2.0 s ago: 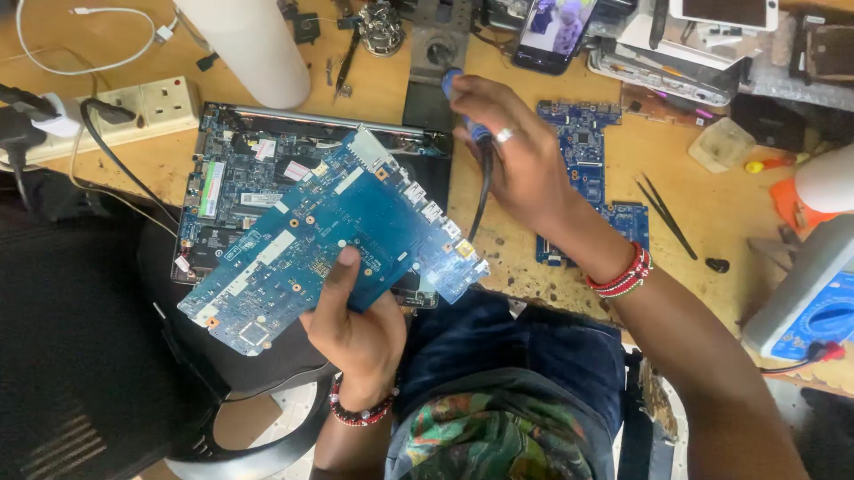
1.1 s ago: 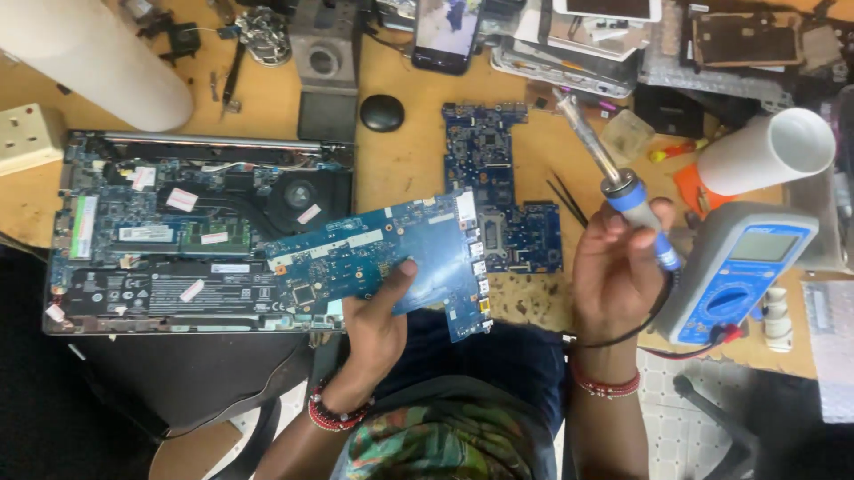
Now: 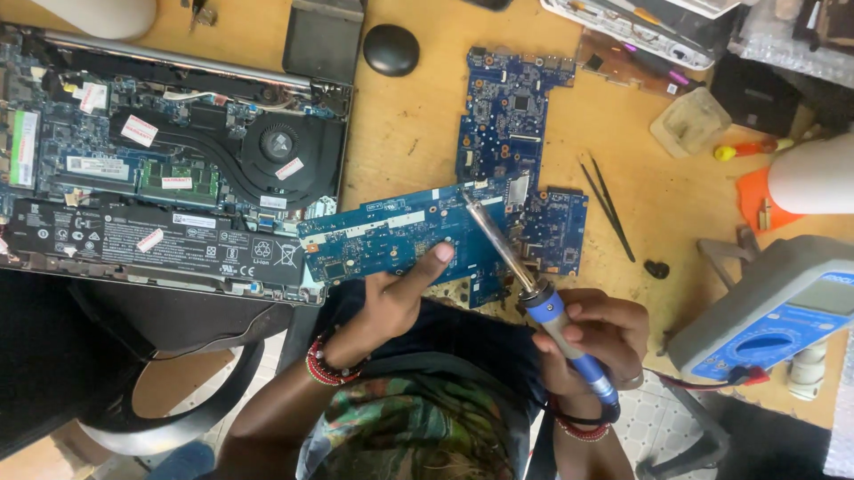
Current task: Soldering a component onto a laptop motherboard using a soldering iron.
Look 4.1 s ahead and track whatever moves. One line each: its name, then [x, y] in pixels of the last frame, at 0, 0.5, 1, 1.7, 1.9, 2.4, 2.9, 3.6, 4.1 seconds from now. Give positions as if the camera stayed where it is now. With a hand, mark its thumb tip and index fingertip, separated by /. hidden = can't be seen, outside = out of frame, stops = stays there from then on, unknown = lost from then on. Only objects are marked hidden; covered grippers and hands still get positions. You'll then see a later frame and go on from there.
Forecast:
blue-handled soldering iron: [540, 300] [534, 304] [535, 303] [534, 300] [537, 299] [540, 300] [538, 300] [588, 291] [575, 285]
left hand: [444, 256]/[450, 244] [441, 263]/[450, 245] [442, 264]/[448, 248] [439, 265]/[448, 252] [450, 263]/[446, 239] [450, 263]/[450, 239] [437, 263]/[450, 269] stops
right hand: [537, 334]/[570, 335] [533, 338]/[568, 336] [532, 337]/[564, 336] [533, 337]/[567, 328] [538, 341]/[570, 325] [536, 338]/[571, 326] [539, 337]/[575, 325] [585, 333]/[605, 345] [567, 302]/[594, 327]

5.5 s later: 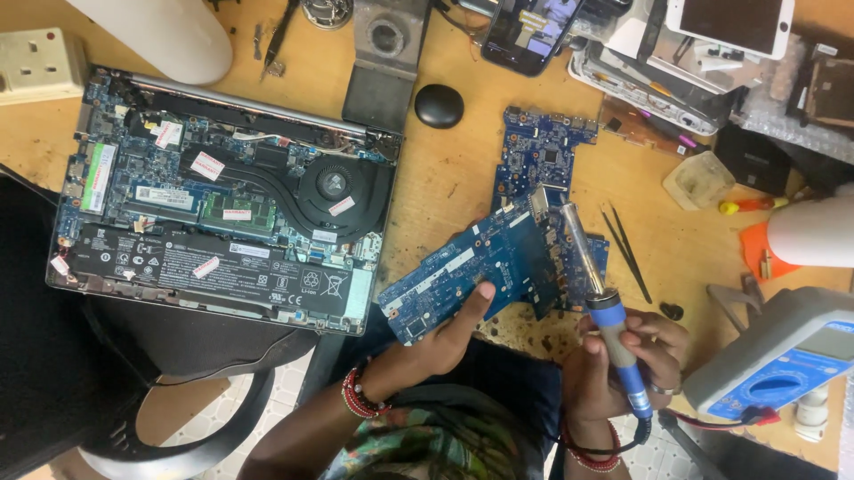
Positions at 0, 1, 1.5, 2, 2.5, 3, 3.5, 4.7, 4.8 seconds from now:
blue-handled soldering iron: [606, 308] [610, 307] [610, 308] [607, 309] [606, 310] [581, 323] [579, 322] [572, 319] [572, 320]
left hand: [490, 292]/[493, 257] [490, 290]/[497, 255] [492, 288]/[489, 234] [488, 288]/[493, 246] [488, 283]/[494, 236] [486, 282]/[499, 274] [489, 282]/[498, 237] [491, 278]/[503, 257] [489, 284]/[502, 278]
right hand: [598, 333]/[632, 339] [611, 345]/[638, 335] [614, 350]/[638, 336] [613, 349]/[633, 334] [614, 354]/[636, 337] [600, 369]/[617, 349] [597, 370]/[616, 345] [583, 357]/[600, 341] [584, 359]/[602, 342]

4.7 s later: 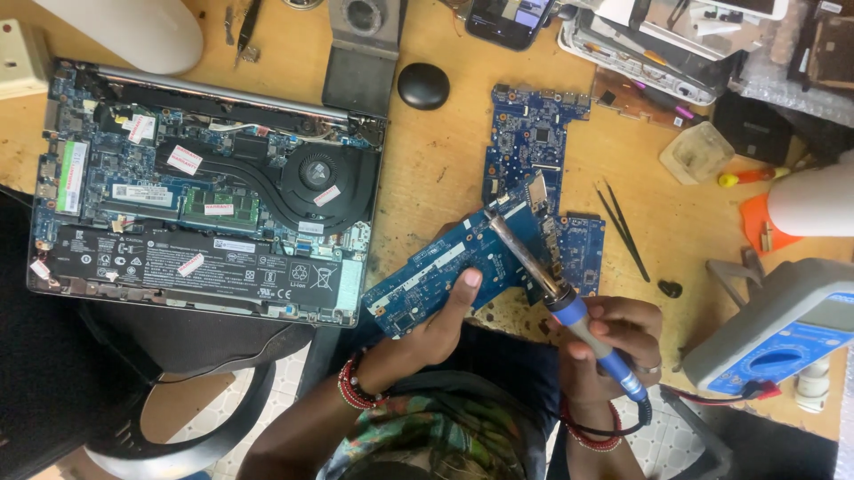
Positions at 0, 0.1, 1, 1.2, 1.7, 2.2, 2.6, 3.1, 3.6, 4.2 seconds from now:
left hand: [479, 269]/[491, 246] [477, 275]/[491, 267] [477, 267]/[489, 223] [477, 269]/[489, 226] [478, 264]/[489, 220] [473, 265]/[487, 230] [472, 265]/[488, 240] [473, 266]/[487, 246] [473, 269]/[484, 249] [473, 267]/[483, 228]

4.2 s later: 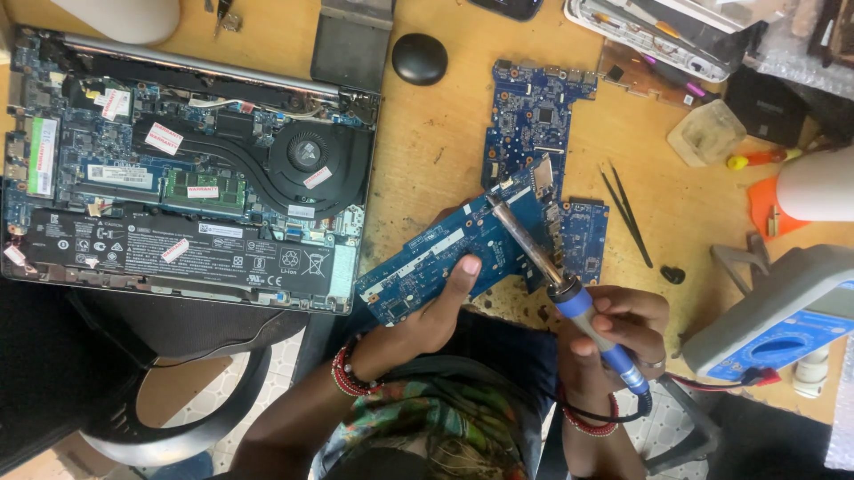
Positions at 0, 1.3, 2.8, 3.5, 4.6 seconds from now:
left hand: [477, 257]/[488, 214] [479, 258]/[487, 202] [478, 257]/[491, 240] stops

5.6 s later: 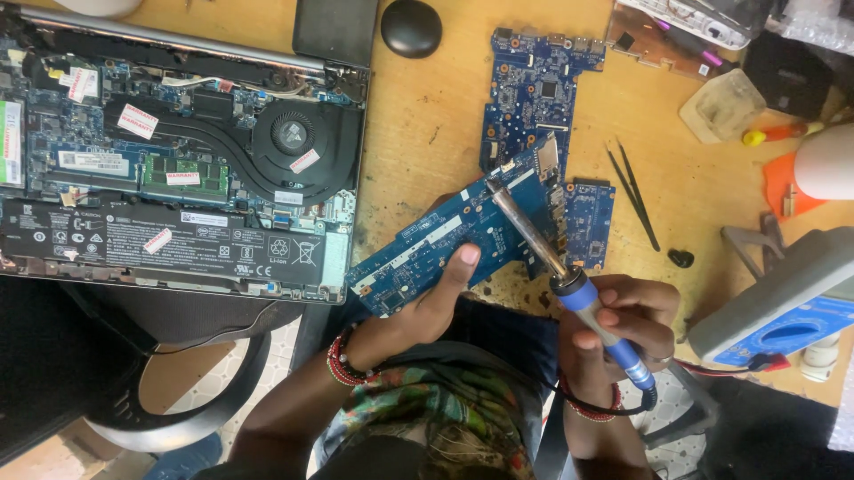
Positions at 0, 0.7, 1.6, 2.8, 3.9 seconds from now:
left hand: [476, 246]/[488, 236] [474, 254]/[485, 243] [479, 257]/[486, 234] [455, 246]/[477, 236] [456, 248]/[475, 243]
right hand: [586, 337]/[611, 323] [593, 332]/[617, 311] [593, 329]/[618, 307] [591, 329]/[618, 307] [573, 332]/[606, 319]

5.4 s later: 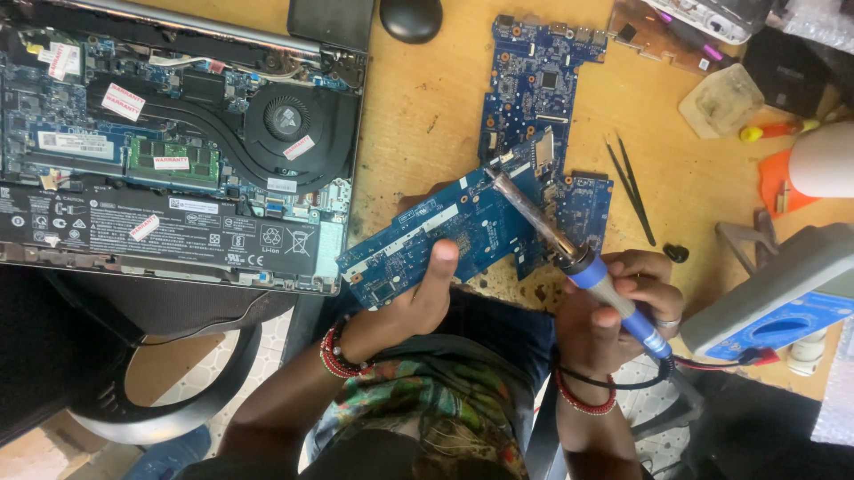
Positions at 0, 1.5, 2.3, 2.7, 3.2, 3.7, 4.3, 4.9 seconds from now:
left hand: [455, 239]/[460, 187] [454, 235]/[460, 192] [454, 237]/[460, 188] [454, 237]/[464, 192] [453, 239]/[464, 191] [454, 238]/[464, 191] [464, 229]/[474, 218] [457, 226]/[471, 206]
right hand: [610, 315]/[627, 288] [593, 317]/[617, 297] [597, 318]/[620, 294] [599, 316]/[621, 295] [603, 321]/[621, 296] [611, 319]/[627, 296] [615, 317]/[632, 292] [598, 328]/[623, 306]

